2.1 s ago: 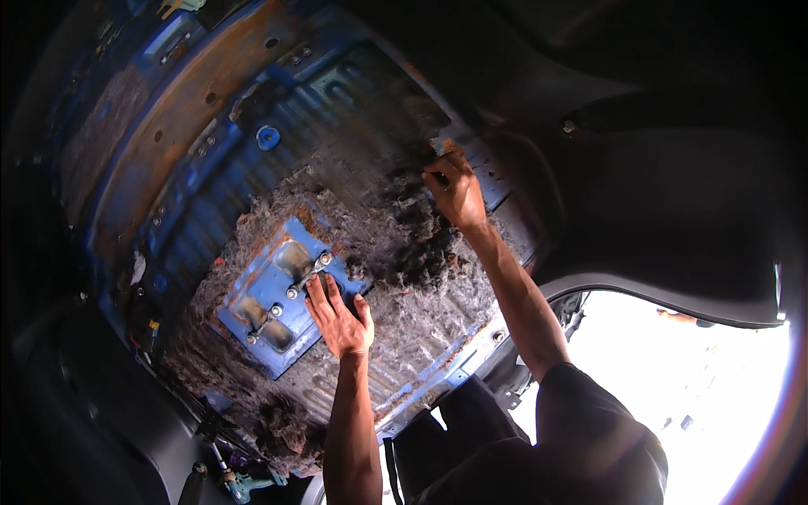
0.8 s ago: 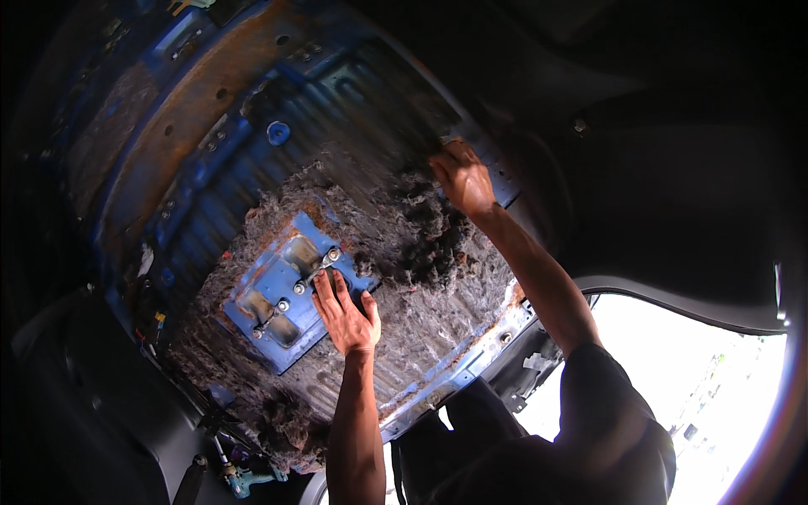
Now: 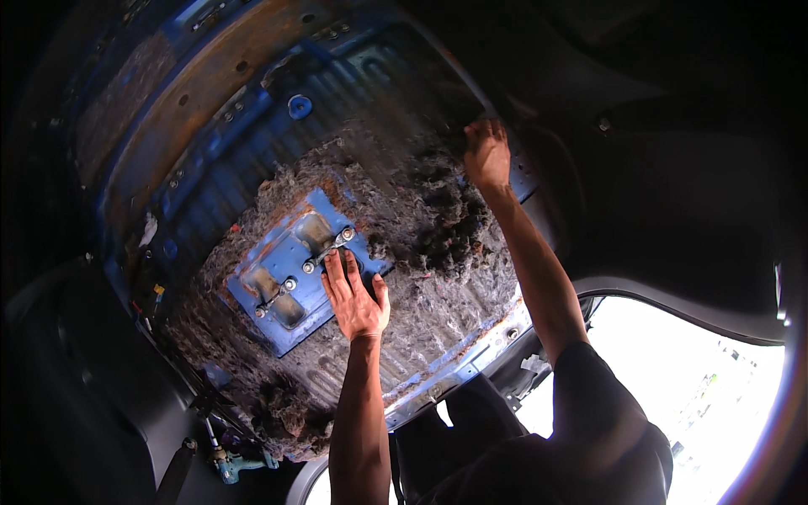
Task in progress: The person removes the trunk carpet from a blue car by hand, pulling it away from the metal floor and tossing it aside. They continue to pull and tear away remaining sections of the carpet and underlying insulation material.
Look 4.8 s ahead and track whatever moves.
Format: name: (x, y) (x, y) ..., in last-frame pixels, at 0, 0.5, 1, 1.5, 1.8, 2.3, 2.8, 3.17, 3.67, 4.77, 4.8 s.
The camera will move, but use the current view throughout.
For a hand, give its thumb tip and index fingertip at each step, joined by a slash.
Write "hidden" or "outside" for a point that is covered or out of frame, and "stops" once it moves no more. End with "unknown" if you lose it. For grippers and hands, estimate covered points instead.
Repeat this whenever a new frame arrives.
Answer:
grey felt insulation clump: (454, 217) (448, 225) (451, 228) (456, 227) (454, 226) (450, 225) (449, 234) (453, 232) (451, 235) (456, 249) (456, 250)
right hand: (466, 127)/(469, 125) (446, 127)/(451, 127) (439, 128)/(433, 105) (429, 148)/(428, 121) (445, 164)/(444, 151) (434, 148)/(433, 142) (432, 137)/(438, 137) (428, 149)/(427, 132) (441, 176)/(437, 154) (463, 212)/(457, 189) (456, 201)/(449, 177)

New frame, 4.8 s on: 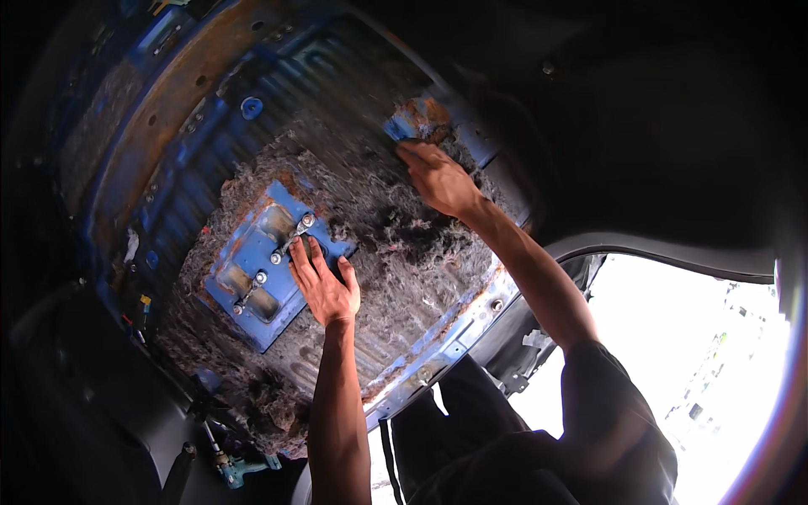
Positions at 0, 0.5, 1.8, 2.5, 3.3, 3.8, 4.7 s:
grey felt insulation clump: (423, 225) (428, 223) (420, 237) (420, 227) (415, 235) (412, 244) (416, 251)
right hand: (415, 175)/(404, 152) (449, 217)/(436, 189) (410, 193)/(385, 170) (435, 204)/(410, 196) (402, 192)/(381, 168) (386, 199)/(366, 174) (395, 216)/(378, 195)

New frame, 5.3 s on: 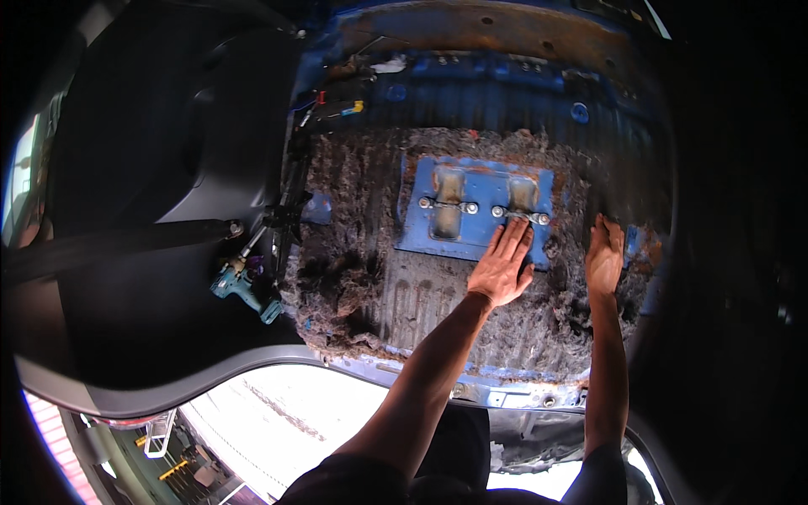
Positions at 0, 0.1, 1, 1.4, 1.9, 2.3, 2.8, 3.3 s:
blue-handled hand tool: (306, 101) (306, 101) (306, 101) (306, 101) (306, 101) (306, 101) (305, 104) (292, 118)
left hand: (531, 265)/(528, 227) (532, 264)/(529, 227) (534, 266)/(532, 228) (536, 269)/(534, 229) (432, 208)/(423, 197) (342, 177)/(334, 172) (297, 120)/(293, 104) (277, 140)/(271, 140)
right hand: (595, 229)/(599, 213) (597, 231)/(601, 217) (592, 258)/(593, 248) (592, 258)/(597, 240) (587, 259)/(590, 237) (584, 260)/(588, 236) (587, 268)/(592, 244) (580, 273)/(588, 242)

